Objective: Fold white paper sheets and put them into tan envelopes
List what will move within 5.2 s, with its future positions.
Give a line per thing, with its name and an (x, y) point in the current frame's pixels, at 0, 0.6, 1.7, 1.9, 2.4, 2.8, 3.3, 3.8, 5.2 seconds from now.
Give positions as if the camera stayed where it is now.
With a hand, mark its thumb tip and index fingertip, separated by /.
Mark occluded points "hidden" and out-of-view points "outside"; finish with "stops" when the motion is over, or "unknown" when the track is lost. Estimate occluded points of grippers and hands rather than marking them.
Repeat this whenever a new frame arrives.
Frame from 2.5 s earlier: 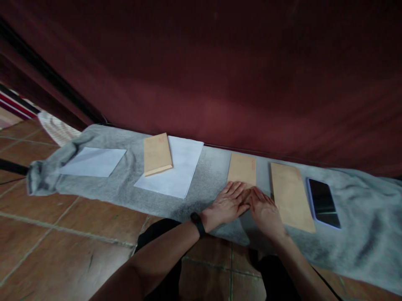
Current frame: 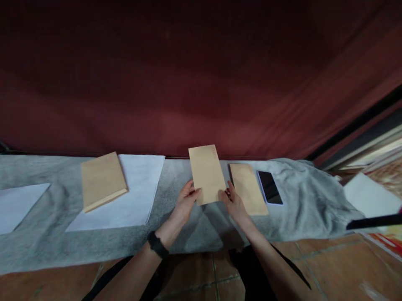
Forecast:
tan envelope: (207, 174) (239, 173) (248, 189) (247, 187) (249, 188) stops
white paper sheet: (127, 194) (127, 194) (127, 194) (127, 194) (127, 194) (127, 194) (125, 193) (126, 187) (197, 199)
left hand: (204, 191)/(200, 181) (213, 196)/(212, 189) (226, 214)/(235, 203) (231, 215)/(239, 203) (233, 217)/(237, 204) (180, 192)/(171, 178) (154, 196)/(155, 192) (149, 190)/(148, 195) (210, 209)/(211, 196)
right hand: (220, 192)/(222, 186) (250, 193)/(250, 192) (258, 206)/(264, 202) (244, 202)/(241, 193) (238, 199)/(231, 190) (229, 198)/(225, 189) (215, 203)/(208, 197) (209, 203)/(202, 196) (217, 190)/(220, 178)

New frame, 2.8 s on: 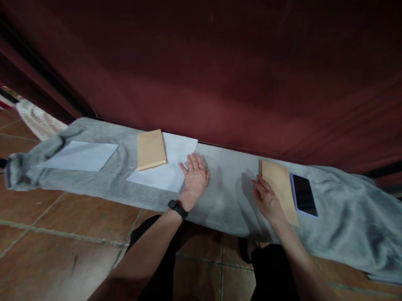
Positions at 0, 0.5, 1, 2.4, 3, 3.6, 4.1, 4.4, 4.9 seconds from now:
white paper sheet: (169, 163) (167, 161) (169, 157) (224, 182) (220, 180) (223, 180) (226, 177) (228, 181) (229, 181)
left hand: (208, 174)/(202, 159) (186, 170)/(186, 168) (183, 165)/(181, 169) (233, 195)/(236, 185) (229, 196)/(233, 186) (224, 190)/(219, 175) (229, 211)/(230, 190) (225, 217)/(229, 201) (209, 207)/(220, 198)
right hand: (254, 191)/(251, 182) (238, 192)/(232, 185) (233, 190)/(227, 183) (242, 180)/(248, 170) (231, 183)/(228, 175) (233, 187)/(236, 174) (233, 189)/(235, 177) (235, 186)/(237, 176) (233, 185)/(235, 175)

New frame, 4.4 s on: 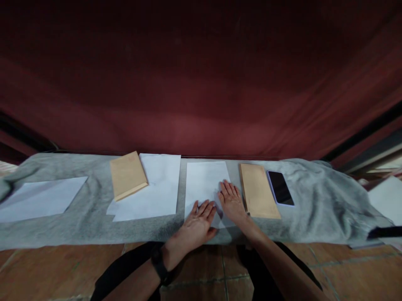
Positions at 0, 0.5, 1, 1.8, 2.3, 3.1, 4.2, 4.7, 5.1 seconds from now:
white paper sheet: (209, 192) (209, 191) (209, 192) (209, 182) (209, 179) (210, 183) stops
left hand: (215, 229)/(217, 211) (198, 223)/(208, 210) (185, 223)/(195, 207) (187, 196)/(187, 198) (190, 188)/(189, 187) (195, 187)/(196, 178) (196, 183)/(190, 174) (208, 182)/(208, 174) (201, 179)/(195, 170)
right hand: (221, 194)/(221, 184) (218, 194)/(219, 183) (221, 199)/(221, 187) (234, 194)/(225, 190) (228, 192)/(223, 189) (226, 189)/(227, 179) (219, 182)/(228, 174) (208, 181)/(210, 174) (214, 179)/(221, 170)

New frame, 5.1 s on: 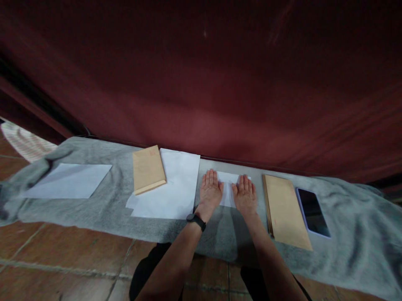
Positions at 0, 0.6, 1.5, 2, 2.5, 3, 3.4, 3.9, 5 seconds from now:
white paper sheet: (228, 189) (229, 189) (228, 188) (228, 187) (227, 189) (226, 187) (243, 173) (230, 185) (224, 189)
left hand: (220, 184)/(214, 172) (215, 185)/(208, 174) (217, 191)/(212, 179) (226, 192)/(229, 179) (218, 185)/(212, 174) (210, 187)/(207, 170) (213, 174)/(210, 170) (215, 190)/(209, 169) (221, 190)/(219, 177)
right hand: (234, 186)/(242, 177) (242, 191)/(251, 182) (235, 195)/(243, 183) (228, 185)/(227, 177) (230, 186)/(238, 176) (231, 192)/(238, 180) (245, 181)/(239, 175) (253, 187)/(255, 180) (226, 188)/(229, 178)

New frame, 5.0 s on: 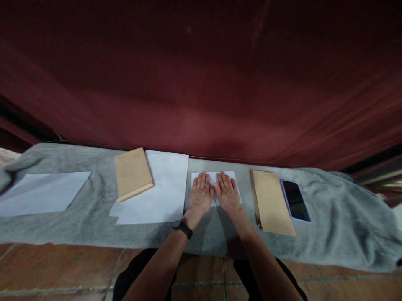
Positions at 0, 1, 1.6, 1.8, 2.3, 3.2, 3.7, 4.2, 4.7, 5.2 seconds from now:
left hand: (210, 189)/(208, 176) (219, 206)/(218, 189) (215, 207)/(216, 190) (213, 205)/(216, 189) (216, 192)/(216, 181) (207, 185)/(199, 175) (217, 200)/(219, 187) (220, 201)/(217, 187) (209, 193)/(203, 181) (214, 191)/(215, 179)
right hand: (216, 186)/(218, 176) (238, 191)/(236, 185) (240, 197)/(238, 193) (239, 198)/(238, 196) (228, 186)/(225, 180) (225, 186)/(233, 177) (218, 196)/(218, 184) (226, 196)/(232, 182) (231, 195)/(239, 183) (216, 189)/(215, 179)

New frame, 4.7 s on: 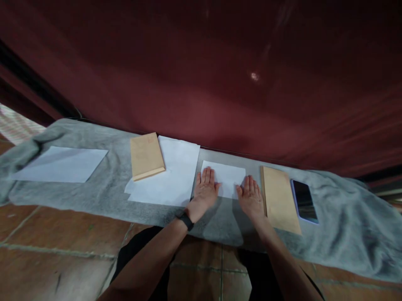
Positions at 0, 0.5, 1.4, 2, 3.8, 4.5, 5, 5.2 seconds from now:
white paper sheet: (224, 181) (223, 179) (223, 180) (222, 169) (229, 179) stops
left hand: (218, 183)/(212, 171) (222, 182)/(224, 171) (209, 177)/(205, 165) (209, 164)/(206, 168) (215, 181)/(215, 164) (224, 187)/(230, 175) (220, 182)/(217, 168) (217, 181)/(215, 169)
right hand: (239, 188)/(248, 178) (225, 180)/(224, 171) (234, 179)/(242, 171) (243, 176)/(246, 169) (247, 184)/(253, 171) (226, 184)/(226, 174) (234, 184)/(241, 175) (237, 186)/(244, 176)

